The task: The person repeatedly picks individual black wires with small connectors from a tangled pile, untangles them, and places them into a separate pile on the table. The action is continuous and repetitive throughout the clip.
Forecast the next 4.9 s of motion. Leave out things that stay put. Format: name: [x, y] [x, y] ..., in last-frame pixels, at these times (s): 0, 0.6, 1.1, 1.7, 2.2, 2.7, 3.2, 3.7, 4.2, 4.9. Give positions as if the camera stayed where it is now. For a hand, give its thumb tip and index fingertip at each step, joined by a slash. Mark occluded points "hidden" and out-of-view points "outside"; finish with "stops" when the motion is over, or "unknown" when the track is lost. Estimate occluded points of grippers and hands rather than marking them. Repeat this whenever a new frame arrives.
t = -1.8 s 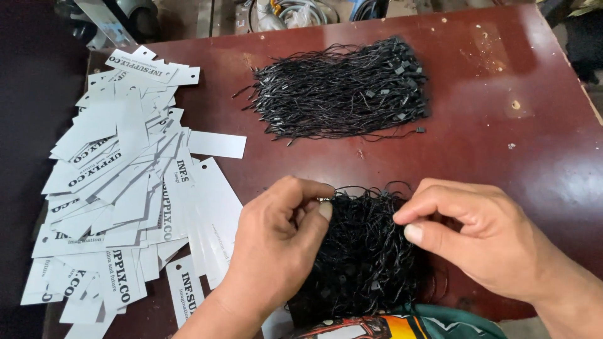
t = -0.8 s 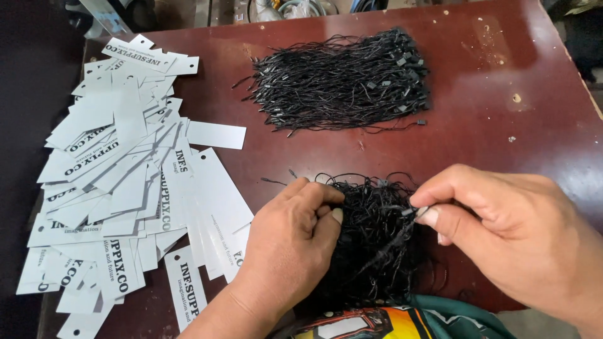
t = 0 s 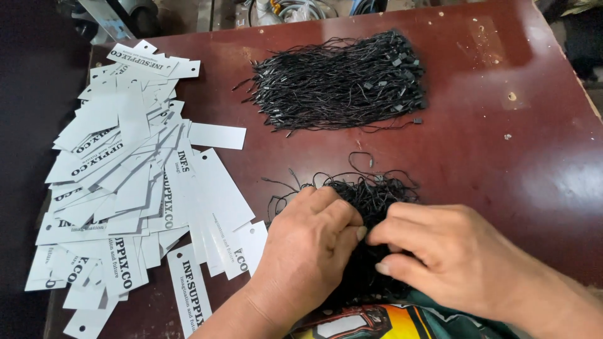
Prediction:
black wire with connector: hidden [390, 216] [388, 210] [394, 184] [403, 196] [439, 161] [404, 162] [350, 159] [344, 127] hidden
left hand: [359, 223]/[354, 230] [359, 228]/[354, 226] [389, 230]/[387, 181] [368, 191]/[369, 184] [398, 220]/[394, 198] [410, 222]/[385, 145] [332, 203]/[331, 219] [278, 162]/[275, 171] [271, 130]/[263, 134] [334, 197]/[331, 191]
right hand: [381, 256]/[376, 249] [401, 221]/[402, 217] [412, 208]/[398, 200] [411, 212]/[398, 193] [429, 162]/[398, 173] [508, 142]/[475, 145] [510, 116]/[489, 102] [421, 148]/[417, 146] [417, 117]/[417, 119] [396, 188]/[396, 186]

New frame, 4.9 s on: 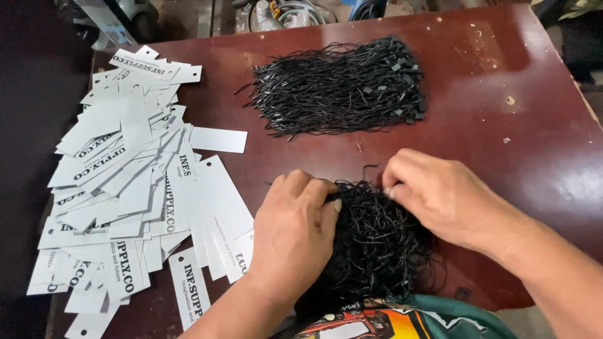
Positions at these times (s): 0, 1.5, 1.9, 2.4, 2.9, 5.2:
black wire with connector: [381, 192] [458, 179] [350, 154] [345, 127] hidden hidden
left hand: [334, 199]/[332, 192] [455, 227]/[455, 234] [283, 157]/[293, 175] [275, 128]/[264, 142] [322, 185]/[321, 166] [455, 235]/[452, 218]
right hand: [396, 190]/[396, 188] [493, 152]/[482, 122] [421, 153]/[419, 150] [408, 128]/[412, 127] [412, 236]/[424, 231] unknown

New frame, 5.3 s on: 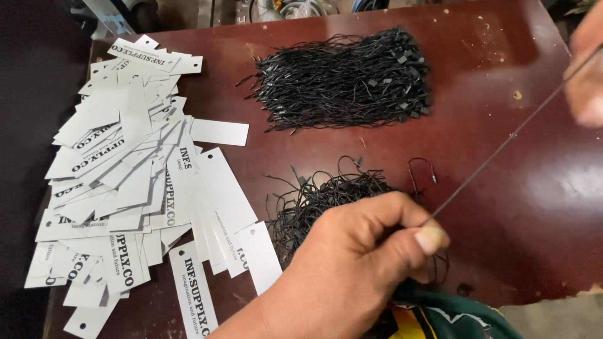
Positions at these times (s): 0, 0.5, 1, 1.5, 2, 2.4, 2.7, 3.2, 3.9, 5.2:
black wire with connector: [499, 151] [342, 139] [341, 126] hidden hidden hidden hidden hidden hidden hidden
black wire with connector: hidden hidden hidden hidden hidden [410, 246] [437, 213] [495, 207] [345, 139] hidden
left hand: [439, 232]/[435, 247] [274, 149]/[261, 163] [272, 131]/[264, 133] [352, 217]/[346, 210] [340, 205]/[340, 202] [341, 206]/[341, 201] [371, 217]/[355, 184] [413, 261]/[407, 268] [276, 146]/[270, 155] [331, 204]/[326, 199]
right hand: [553, 138]/[543, 44] [416, 131]/[411, 131] [415, 114]/[413, 114] [395, 253]/[395, 230] [424, 223]/[418, 220] [420, 248]/[429, 251] [453, 225]/[459, 215] [539, 111]/[560, 119] [415, 132]/[410, 133] [385, 153]/[374, 147]

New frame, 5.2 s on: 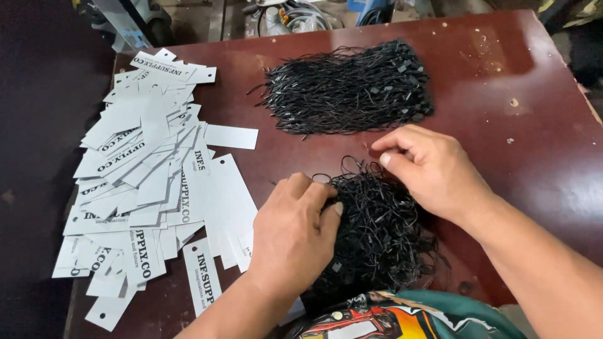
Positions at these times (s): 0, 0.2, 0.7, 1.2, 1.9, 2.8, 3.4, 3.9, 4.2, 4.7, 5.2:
black wire with connector: hidden hidden hidden hidden hidden hidden hidden [371, 207] [382, 205] [416, 189] [448, 149]
left hand: [335, 204]/[331, 199] [330, 198]/[328, 191] [343, 210]/[335, 212] [346, 191]/[352, 185] [301, 154]/[306, 148] [334, 225]/[333, 212] [322, 178]/[319, 190] [365, 223]/[357, 216] [379, 227]/[363, 173] [379, 227]/[347, 156] [361, 214]/[360, 227]
right hand: [387, 157]/[376, 152] [406, 148]/[398, 143] [410, 182]/[406, 183] [390, 204]/[382, 193] [401, 195]/[406, 195] [367, 252]/[355, 227] [341, 221]/[348, 221] [385, 196]/[379, 195] [403, 197]/[388, 189] [449, 177]/[434, 175] [547, 56]/[534, 68]

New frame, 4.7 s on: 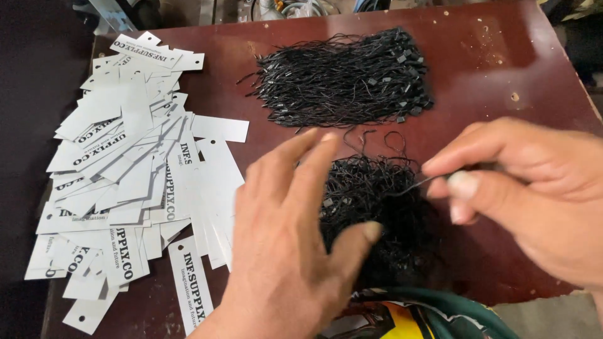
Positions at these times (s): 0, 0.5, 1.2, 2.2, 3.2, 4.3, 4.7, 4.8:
black wire with connector: [415, 186] [449, 144] [388, 122] [348, 123] [350, 89] hidden hidden hidden
left hand: [375, 228]/[342, 151] [356, 212]/[355, 226] [299, 136]/[307, 146] [266, 130]/[273, 123] [271, 97]/[265, 102] [272, 91]/[270, 86] [309, 142]/[315, 141] [304, 137]/[310, 136]
right hand: [450, 174]/[434, 172] [560, 43]/[544, 56] [472, 116]/[467, 111] [425, 124]/[418, 117] [431, 71]/[429, 74] [420, 115]/[416, 109] [347, 228]/[346, 221] [326, 244]/[346, 232]

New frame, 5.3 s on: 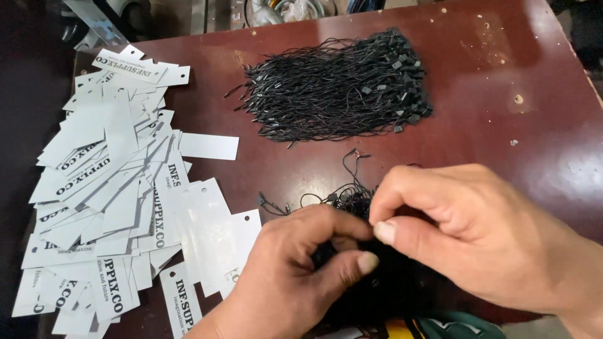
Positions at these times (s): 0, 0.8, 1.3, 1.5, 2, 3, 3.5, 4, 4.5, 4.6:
black wire with connector: hidden hidden hidden hidden hidden hidden hidden hidden [354, 201] [419, 165]
left hand: [369, 254]/[367, 240] [337, 243]/[334, 245] [322, 263]/[329, 254] [323, 235]/[321, 197] [267, 208]/[271, 190] [282, 197]/[276, 209] [283, 191]/[286, 194] [327, 210]/[344, 193] [370, 219]/[363, 177] [368, 221]/[371, 227]
right hand: [380, 227]/[386, 233] [371, 228]/[353, 222] [340, 207]/[350, 206] [365, 214]/[370, 211] [357, 218]/[350, 208] [566, 135]/[557, 107] unknown

